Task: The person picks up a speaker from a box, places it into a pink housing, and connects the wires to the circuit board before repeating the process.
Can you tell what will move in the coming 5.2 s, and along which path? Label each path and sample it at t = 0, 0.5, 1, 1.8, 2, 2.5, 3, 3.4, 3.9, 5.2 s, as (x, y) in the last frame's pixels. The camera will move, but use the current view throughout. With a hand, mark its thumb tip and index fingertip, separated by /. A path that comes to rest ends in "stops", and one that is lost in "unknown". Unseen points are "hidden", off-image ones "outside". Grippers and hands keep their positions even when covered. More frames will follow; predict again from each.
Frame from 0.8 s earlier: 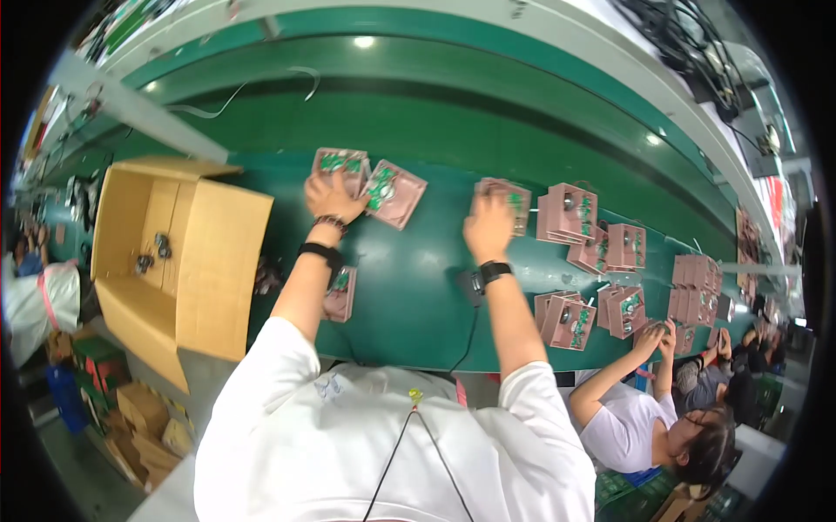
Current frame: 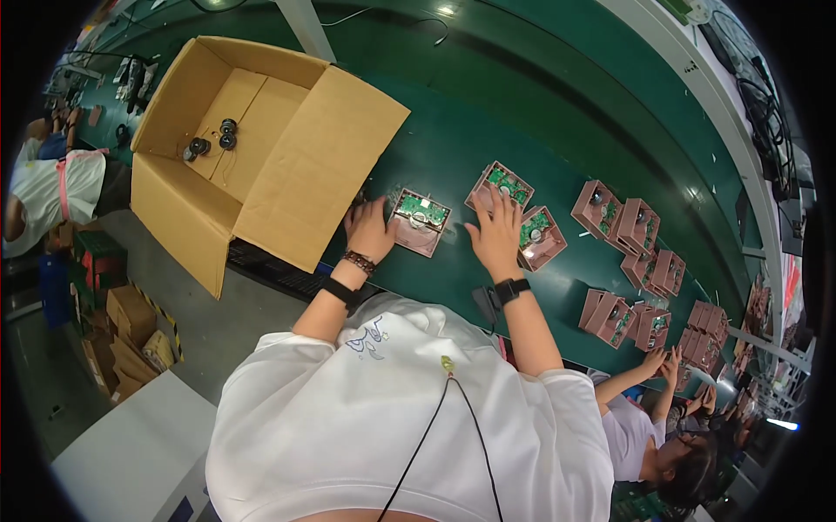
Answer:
small round black speaker with wires: hidden hidden (381, 258) (468, 272) (475, 278) (475, 277) (463, 253) stops
pink housing with green circuit board: (419, 222) (419, 222) (424, 226) (463, 264) (473, 262) (461, 261) stops
pink housing with green circuit board: (500, 192) (526, 216) stops
pink housing with green circuit board: (538, 238) (560, 259) stops
left hand: (398, 224)/(388, 198) (383, 250)/(379, 226) (381, 259)/(380, 252) (466, 253)/(469, 262) (465, 265)/(461, 259) (438, 248)/(421, 240) (444, 275)/(440, 245) (446, 277)/(440, 248) (448, 279)/(441, 252) (458, 244)/(451, 225)
right hand: (475, 222)/(481, 194) (490, 237)/(501, 216) (436, 251)/(440, 221) (457, 282)/(470, 253) (460, 288)/(471, 263) (463, 288)/(472, 261) (454, 265)/(466, 241) (460, 265)/(471, 245) (457, 264)/(468, 245) (468, 256)/(475, 243)

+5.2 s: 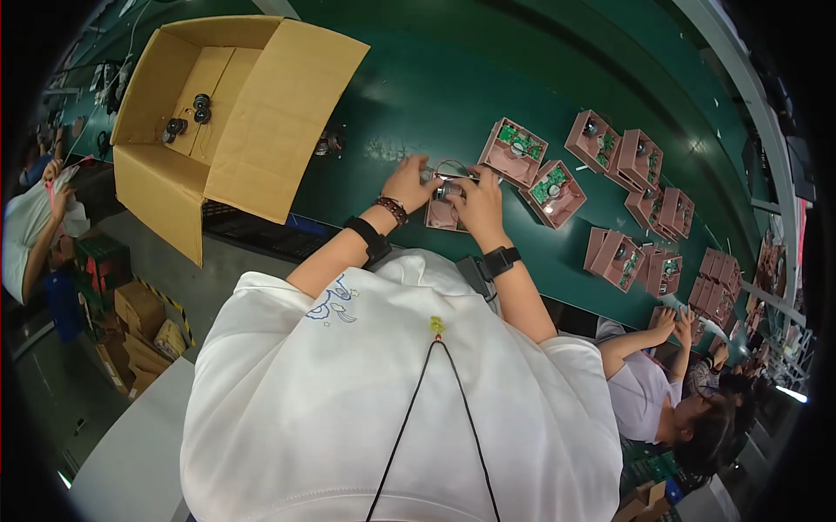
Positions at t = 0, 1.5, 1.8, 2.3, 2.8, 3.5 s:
left hand: (441, 184)/(432, 165) (451, 193)/(446, 191) (456, 195)/(451, 192) (430, 180)/(421, 162) (434, 214)/(424, 186) (436, 190)/(429, 159)
right hand: (453, 196)/(459, 182) (464, 197)/(468, 191) (467, 195)/(468, 191) (473, 193)/(476, 191) (468, 192)/(472, 189) (472, 192)/(472, 183)

